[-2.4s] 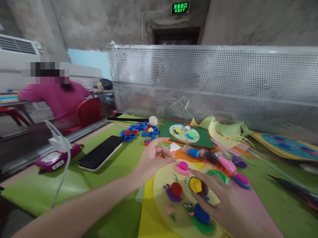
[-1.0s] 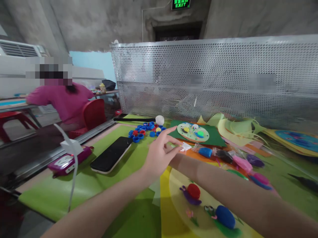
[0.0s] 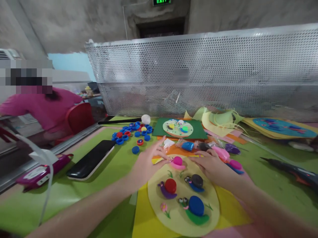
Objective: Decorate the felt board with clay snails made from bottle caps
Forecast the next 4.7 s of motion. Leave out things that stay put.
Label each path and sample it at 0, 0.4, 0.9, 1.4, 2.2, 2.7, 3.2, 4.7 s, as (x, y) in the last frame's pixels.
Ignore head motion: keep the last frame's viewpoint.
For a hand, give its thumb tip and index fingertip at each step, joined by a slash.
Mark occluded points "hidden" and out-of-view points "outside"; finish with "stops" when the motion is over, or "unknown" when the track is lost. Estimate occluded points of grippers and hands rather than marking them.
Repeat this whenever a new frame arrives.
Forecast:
yellow felt board with clay snails: (183, 197) (179, 208) (178, 197) stops
left hand: (170, 158)/(166, 137) (171, 166)/(180, 157) (179, 173)/(181, 159) (177, 172)/(188, 161) (175, 167)/(180, 161) (172, 168)/(177, 159) (172, 167)/(176, 161) (165, 173)/(175, 150)
right hand: (201, 163)/(187, 160) (198, 172)/(187, 171) (195, 171)/(187, 173) (181, 174)/(181, 176) (191, 173)/(189, 179) (209, 182)/(199, 189) (194, 173)/(191, 175) unknown

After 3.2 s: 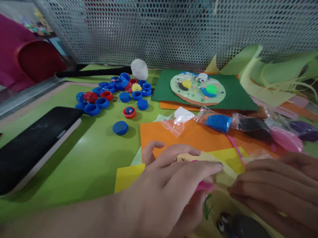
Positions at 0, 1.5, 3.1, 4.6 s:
bag of pink clay: (285, 139) (285, 139) (285, 139) (293, 130)
left hand: (199, 182)/(215, 174) (183, 199)/(228, 160) (186, 202)/(233, 168) (178, 162)/(193, 152)

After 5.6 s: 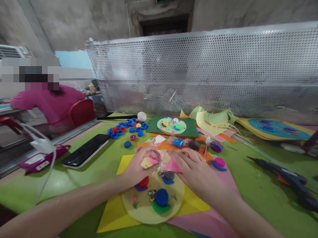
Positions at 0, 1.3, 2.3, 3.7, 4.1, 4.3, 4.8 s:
bag of pink clay: (170, 165) (168, 170) (168, 173) (203, 157) stops
left hand: (157, 160)/(158, 158) (159, 163)/(158, 144) (164, 170)/(153, 138) (154, 153)/(152, 142) (156, 157)/(153, 143) (158, 162)/(155, 145) (158, 164)/(158, 149)
right hand: (183, 167)/(169, 155) (180, 169)/(167, 159) (179, 168)/(168, 156) (190, 174)/(169, 165) (186, 172)/(171, 166) (179, 174)/(171, 174) (186, 174)/(168, 165)

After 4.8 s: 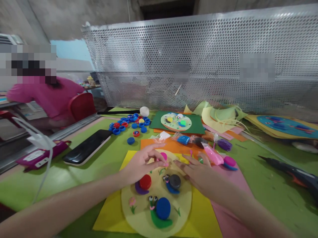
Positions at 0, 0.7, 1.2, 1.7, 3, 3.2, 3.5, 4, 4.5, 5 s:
yellow felt board with clay snails: (157, 192) (159, 201) stops
bag of pink clay: (213, 156) (213, 156) (213, 156) (213, 156) (177, 171) (178, 171) (175, 175) (179, 174) (175, 175) (175, 176)
left hand: (165, 164)/(165, 147) (164, 168)/(165, 146) (164, 166)/(165, 146) (166, 166)/(166, 146) (166, 167)/(163, 146) (165, 169)/(163, 145) (169, 170)/(163, 140) (171, 170)/(161, 139) (174, 171)/(155, 136) (173, 174)/(156, 137)
right hand: (194, 173)/(175, 163) (190, 174)/(173, 164) (192, 175)/(174, 163) (181, 173)/(175, 170) (182, 172)/(171, 160) (184, 172)/(172, 160) (178, 176)/(167, 163) (182, 173)/(171, 159) stops

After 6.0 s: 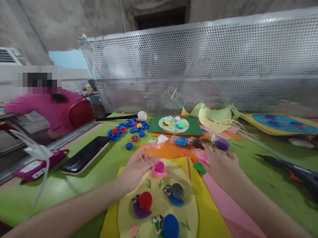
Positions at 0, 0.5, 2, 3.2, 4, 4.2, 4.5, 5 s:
bag of pink clay: (201, 156) (206, 155) (209, 158) (181, 165) (173, 178) (173, 178) (181, 165) (195, 155)
left hand: (160, 157)/(155, 146) (158, 155)/(155, 148) (160, 163)/(158, 150) (162, 169)/(158, 148) (170, 174)/(155, 139) (169, 173)/(159, 140) (164, 158)/(154, 140) (162, 161)/(158, 143)
right hand: (203, 158)/(203, 148) (203, 156)/(207, 146) (203, 155)/(209, 150) (187, 167)/(178, 151) (177, 181)/(166, 162) (177, 180)/(165, 162) (186, 167)/(175, 151) (198, 155)/(190, 144)

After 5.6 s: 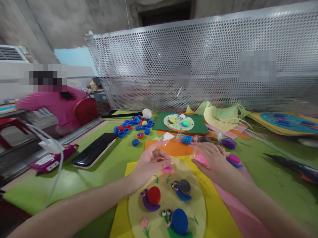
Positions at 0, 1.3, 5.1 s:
bag of pink clay: (201, 159) (208, 159) (208, 159)
bag of green clay: (208, 164) (208, 164) (213, 153)
left hand: (173, 160)/(168, 143) (167, 160)/(172, 143) (166, 164)/(172, 151)
right hand: (195, 157)/(189, 148) (182, 170)/(182, 174) (204, 161)/(204, 144)

